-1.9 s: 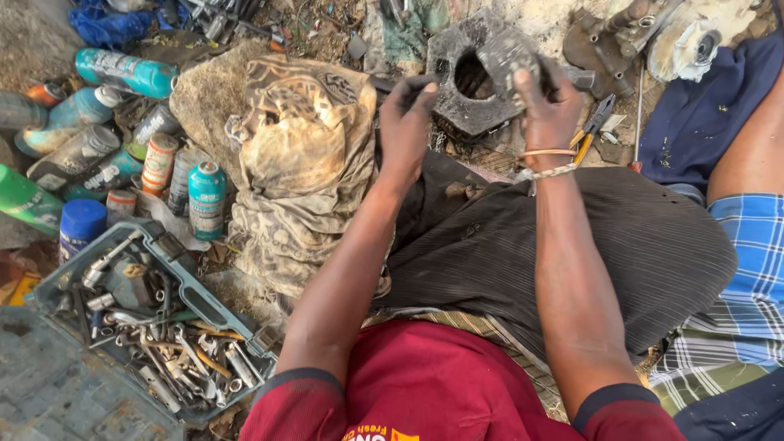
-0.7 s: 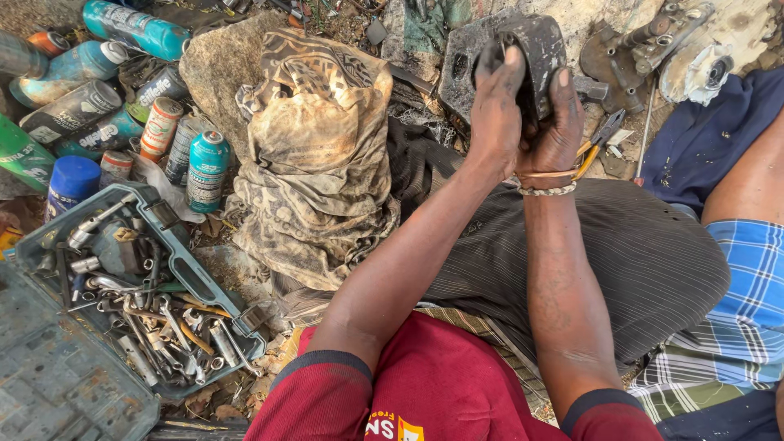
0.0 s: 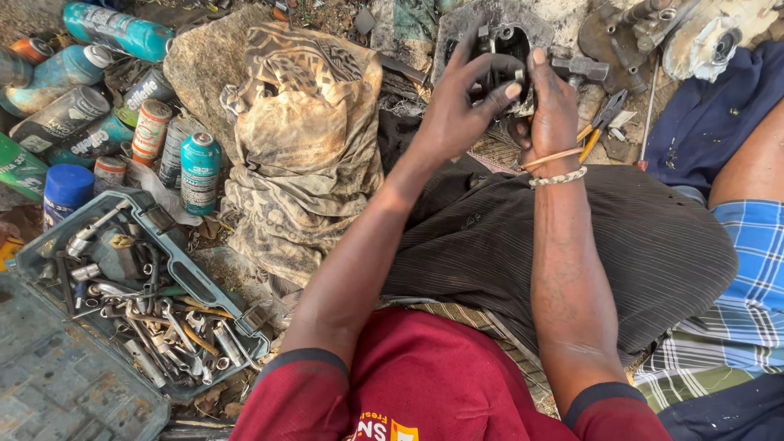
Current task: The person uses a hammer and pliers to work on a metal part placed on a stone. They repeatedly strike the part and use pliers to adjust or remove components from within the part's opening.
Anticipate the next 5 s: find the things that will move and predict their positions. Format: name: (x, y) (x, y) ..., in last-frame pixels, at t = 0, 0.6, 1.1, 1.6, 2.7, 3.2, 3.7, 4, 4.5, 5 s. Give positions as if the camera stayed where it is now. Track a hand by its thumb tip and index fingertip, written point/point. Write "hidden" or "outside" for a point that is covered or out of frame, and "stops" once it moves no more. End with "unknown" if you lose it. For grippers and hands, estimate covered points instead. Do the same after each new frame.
small dark metal engine cover: (506, 69) (474, 72) (462, 65) (445, 28) (451, 21) (453, 22) (458, 30) (456, 22) (462, 9) (468, 21)
thin orange-handled punch: hidden hidden (521, 52) (507, 36) (480, 6) (476, 5) (481, 23) (482, 25) stops
left hand: (520, 97)/(516, 67) (480, 54)/(466, 49) (468, 46)/(457, 43) (445, 13)/(432, 15) outside/(428, 12) (449, 0)/(431, 12) (454, 6)/(442, 15) (452, 13)/(443, 2) (461, 12)/outside (464, 12)/outside
right hand: (541, 56)/(515, 79) (483, 73)/(488, 74) (517, 50)/(529, 30) (512, 35)/(518, 31) (482, 4)/outside (476, 8)/outside (481, 22)/(489, 13) stops

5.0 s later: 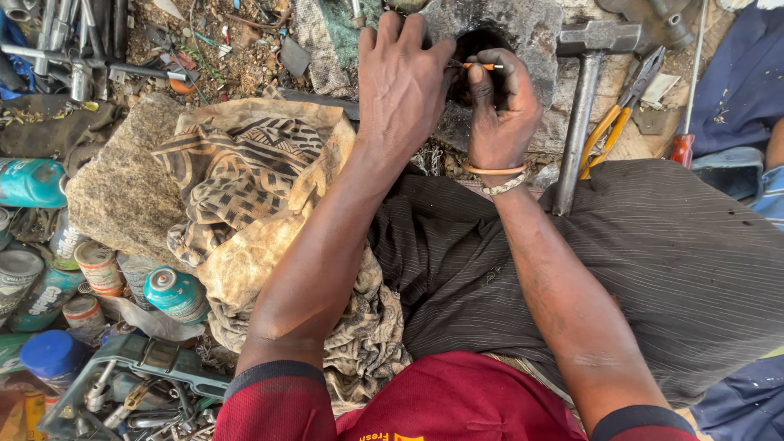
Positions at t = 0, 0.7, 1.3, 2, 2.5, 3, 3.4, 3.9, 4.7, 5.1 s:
thin orange-handled punch: (478, 66) (481, 66) (492, 65) (484, 57) (483, 61) (486, 67) (488, 54) (483, 59) (483, 62) (488, 66)
yellow-handled pliers: (620, 111) (620, 111) (634, 128) (669, 112) (675, 117) (540, 111) (618, 95) (512, 108) (521, 106) (630, 106)
left hand: (442, 61)/(445, 36) (463, 67)/(455, 44) (472, 74)/(464, 56) (465, 69)/(455, 52) (464, 70)/(457, 52) (466, 66)/(456, 51) (465, 64)/(457, 52) (465, 65)/(457, 50) (465, 68)/(457, 55) (479, 68)/(466, 49)
right hand: (473, 69)/(481, 55) (478, 68)/(484, 57) (662, 48)/(686, 45) (658, 99)/(679, 94) (657, 71)/(687, 22) (510, 132)/(541, 74) (536, 112)/(606, 65) (509, 128)/(558, 68) (499, 126)/(548, 73) (570, 92)/(635, 66)

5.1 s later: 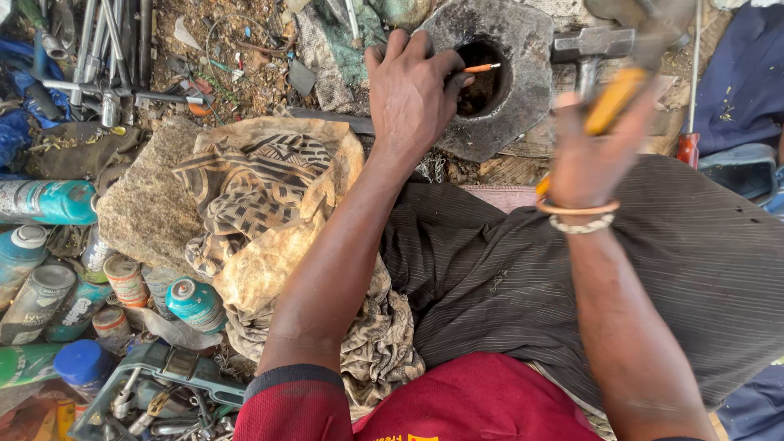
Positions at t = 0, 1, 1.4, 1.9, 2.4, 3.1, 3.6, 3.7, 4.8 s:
small dark metal engine cover: (453, 81) (445, 73) (442, 63) (457, 77) (454, 82) (460, 96) (460, 87) stops
thin orange-handled punch: (478, 69) (468, 62) (473, 50) (485, 73) (479, 69) (478, 83) (477, 71) stops
yellow-handled pliers: (616, 96) (504, 101) (534, 83) (523, 78) (514, 109) (585, 108) (510, 116) (588, 87) (601, 88)
left hand: (469, 72)/(456, 55) (459, 74)/(449, 59) (464, 70)/(447, 47) (467, 82)/(454, 44) (475, 79)/(463, 56) (476, 91)/(457, 70) (473, 79)/(462, 67) stops
right hand: (558, 87)/(620, 58) (510, 124)/(544, 64) (500, 95)/(528, 62) (488, 95)/(514, 44) (498, 140)/(534, 78) (544, 130)/(608, 75) (530, 146)/(542, 75) (539, 124)/(588, 56) (547, 108)/(607, 47)

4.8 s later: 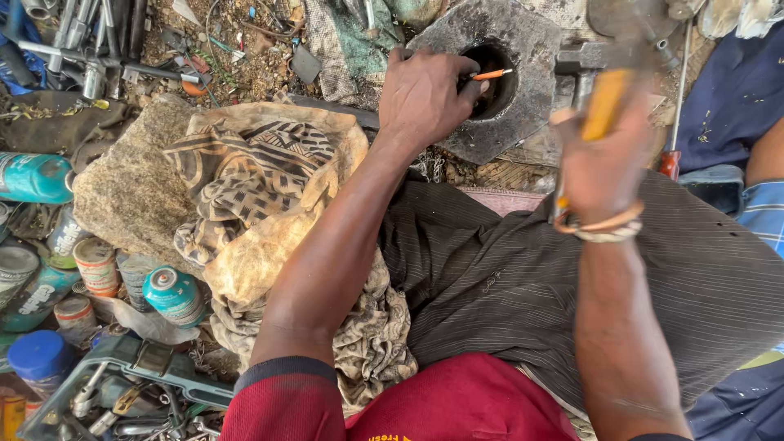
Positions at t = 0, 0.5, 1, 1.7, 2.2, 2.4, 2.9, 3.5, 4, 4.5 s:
small dark metal engine cover: (466, 86) (469, 80) (479, 72) (478, 76) (458, 116) (446, 130) (396, 199) stops
thin orange-handled punch: (490, 75) (492, 70) (506, 58) (357, 15) hidden hidden hidden hidden hidden hidden
yellow-handled pliers: (604, 104) (556, 101) (540, 109) (519, 119) (680, 106) (615, 122) (600, 161) (554, 170) (519, 150) (519, 150)
left hand: (479, 84)/(475, 66) (486, 79)/(478, 66) (497, 71)/(494, 53) (488, 78)/(485, 68) (453, 79)/(467, 71) (449, 64)/(468, 56) (286, 372)/(299, 362) outside/(154, 419) outside outside
right hand: (550, 119)/(614, 66) (528, 138)/(572, 80) (547, 144)/(572, 78) (523, 154)/(552, 93) (629, 123)/(691, 80) (592, 105)/(615, 82) (575, 138)/(593, 114) (517, 139)/(560, 110) (534, 74)/(549, 41) outside

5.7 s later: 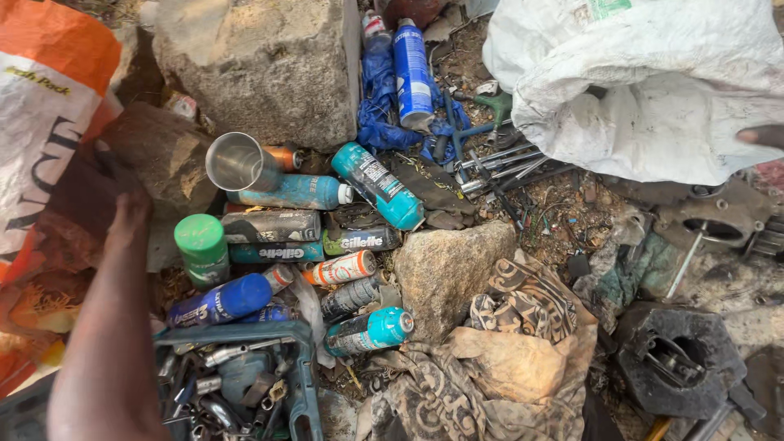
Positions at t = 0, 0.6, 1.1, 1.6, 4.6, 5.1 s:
white woven sack: (643, 83) (650, 10) stops
left hand: (111, 144)/(100, 135) (107, 165)/(104, 158) (201, 139)/(203, 135) (198, 105)/(202, 104) (199, 144)/(203, 148) (198, 144)/(202, 148)
right hand: (584, 225)/(609, 209) (609, 149)/(636, 132) outside outside unknown

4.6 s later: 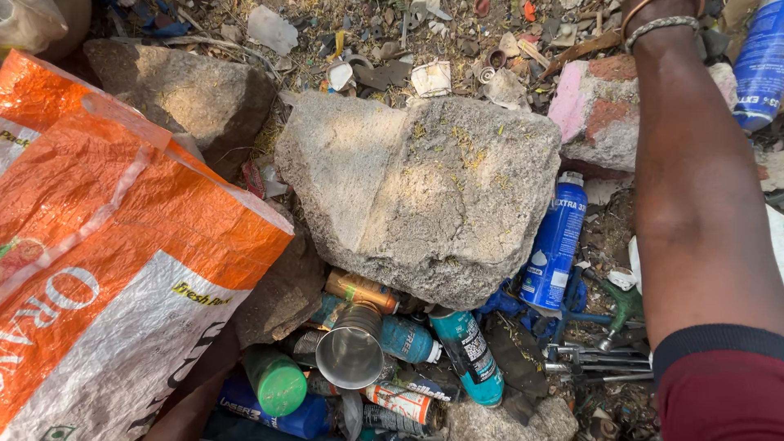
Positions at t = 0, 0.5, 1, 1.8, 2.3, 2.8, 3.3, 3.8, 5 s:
left hand: (248, 306)/(252, 305) (248, 307)/(251, 306) (264, 289)/(267, 290) (242, 404)/(245, 398) outside outside outside outside outside

